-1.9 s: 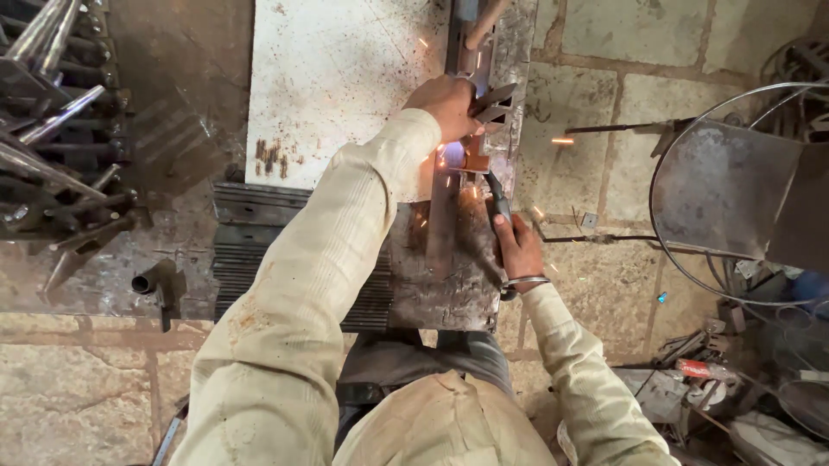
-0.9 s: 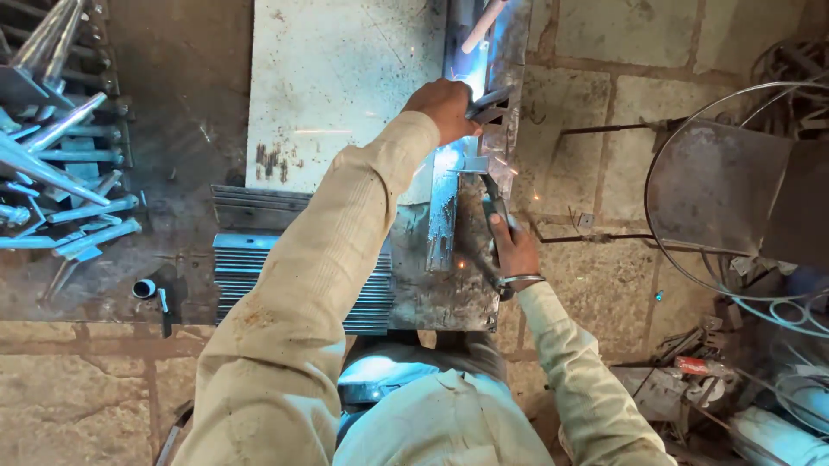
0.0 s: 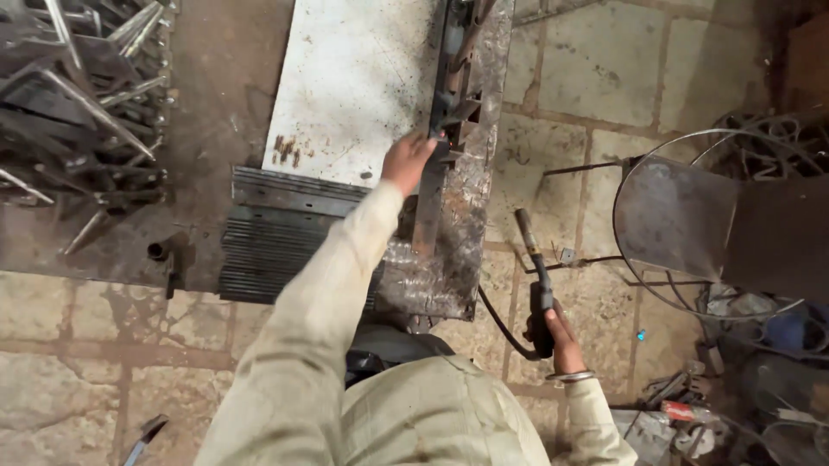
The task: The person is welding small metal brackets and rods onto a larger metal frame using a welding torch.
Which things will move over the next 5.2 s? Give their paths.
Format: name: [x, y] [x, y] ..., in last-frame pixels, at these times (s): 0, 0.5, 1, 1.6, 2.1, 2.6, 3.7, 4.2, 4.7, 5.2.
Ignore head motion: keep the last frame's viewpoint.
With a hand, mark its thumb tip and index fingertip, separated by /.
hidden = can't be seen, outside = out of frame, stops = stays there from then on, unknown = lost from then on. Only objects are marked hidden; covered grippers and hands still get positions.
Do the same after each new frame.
black welding torch with cable: [540, 287] [468, 273] [335, 173] [370, 144] [373, 140] [374, 143] [377, 151] [386, 161] [391, 169] [402, 180]
left hand: [435, 142]/[434, 132] [492, 299]/[470, 318] [334, 147]/[342, 183] [381, 126]/[363, 161] [387, 122]/[366, 154] [385, 123]/[368, 154] [387, 132]/[374, 161] [388, 159]/[396, 159] [399, 148]/[386, 177] [407, 170]/[405, 182]
right hand: [550, 312]/[540, 298] [487, 305]/[502, 281] [314, 192]/[351, 180] [349, 143]/[369, 154] [354, 136]/[373, 151] [356, 143]/[374, 156] [361, 153]/[379, 162] [370, 163]/[385, 168] [382, 176]/[393, 178] [395, 191]/[405, 189]

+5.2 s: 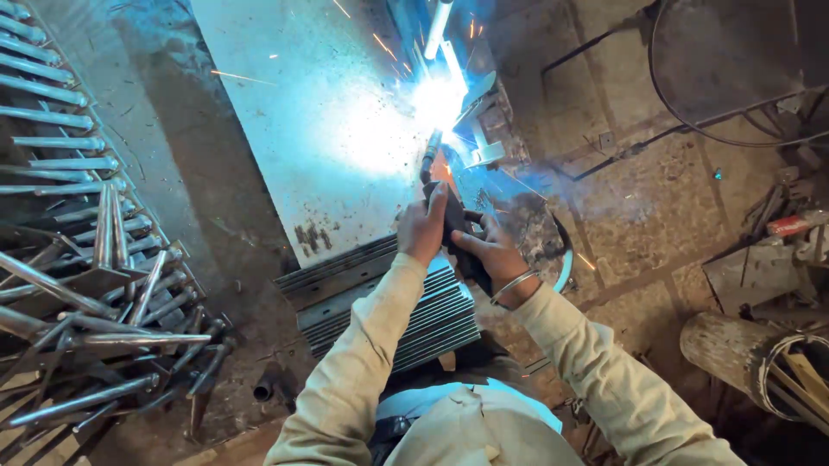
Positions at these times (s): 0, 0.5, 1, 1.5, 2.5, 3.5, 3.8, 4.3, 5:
black welding torch with cable: [449, 210] [460, 212] [468, 212] [472, 214] [478, 215] [478, 214] [480, 215] stops
left hand: [448, 196]/[446, 202] [452, 190]/[455, 212] [461, 192]/[464, 219] [470, 193]/[473, 222] [477, 196]/[473, 223] [478, 197]/[478, 225] [480, 198]/[479, 211] [479, 213]/[480, 200] [482, 199]/[488, 215]
right hand: [456, 234]/[459, 218] [472, 237]/[468, 218] [484, 238]/[478, 217] [493, 237]/[485, 215] [499, 239]/[489, 218] stops

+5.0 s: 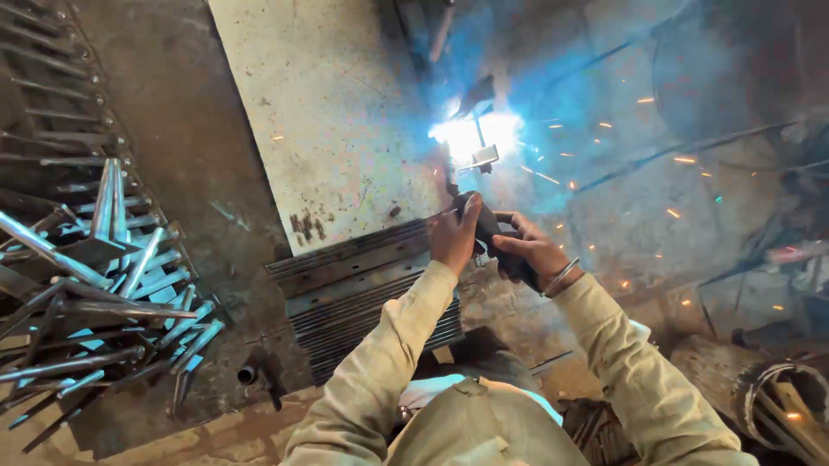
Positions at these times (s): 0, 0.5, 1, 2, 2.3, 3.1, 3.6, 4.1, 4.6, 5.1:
black welding torch with cable: [479, 216] [506, 254] [578, 212] [545, 173] stops
left hand: [477, 198]/[483, 215] [530, 273]/[518, 288] [575, 238]/[551, 236] [570, 188]/[553, 183] [574, 184]/[533, 176] [578, 179]/[539, 173] [575, 183]/[540, 176] [578, 182]/[540, 172] [576, 182]/[536, 175] [572, 184]/[533, 179]
right hand: [497, 238]/[488, 219] [536, 291]/[529, 255] [588, 222]/[573, 213] [551, 181]/[544, 167] [548, 188]/[540, 172] [546, 176]/[543, 173] [545, 181]/[544, 173] [546, 174]/[546, 176] [547, 173]/[548, 178] [542, 179]/[549, 174]

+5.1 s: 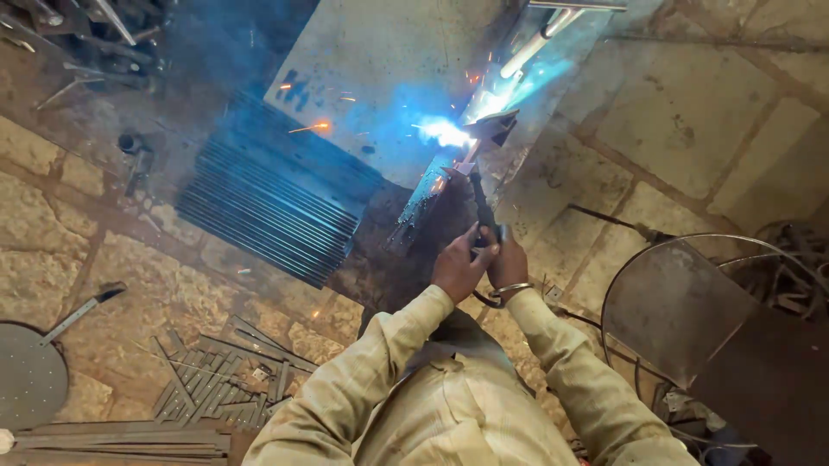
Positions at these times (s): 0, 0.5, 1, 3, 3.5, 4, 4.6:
black welding torch with cable: [488, 228] [482, 229] [480, 233] hidden hidden outside outside
left hand: [495, 248]/[477, 222] [493, 254]/[482, 248] [487, 273]/[477, 255] [577, 122]/[570, 140] [598, 11]/[585, 34] outside outside

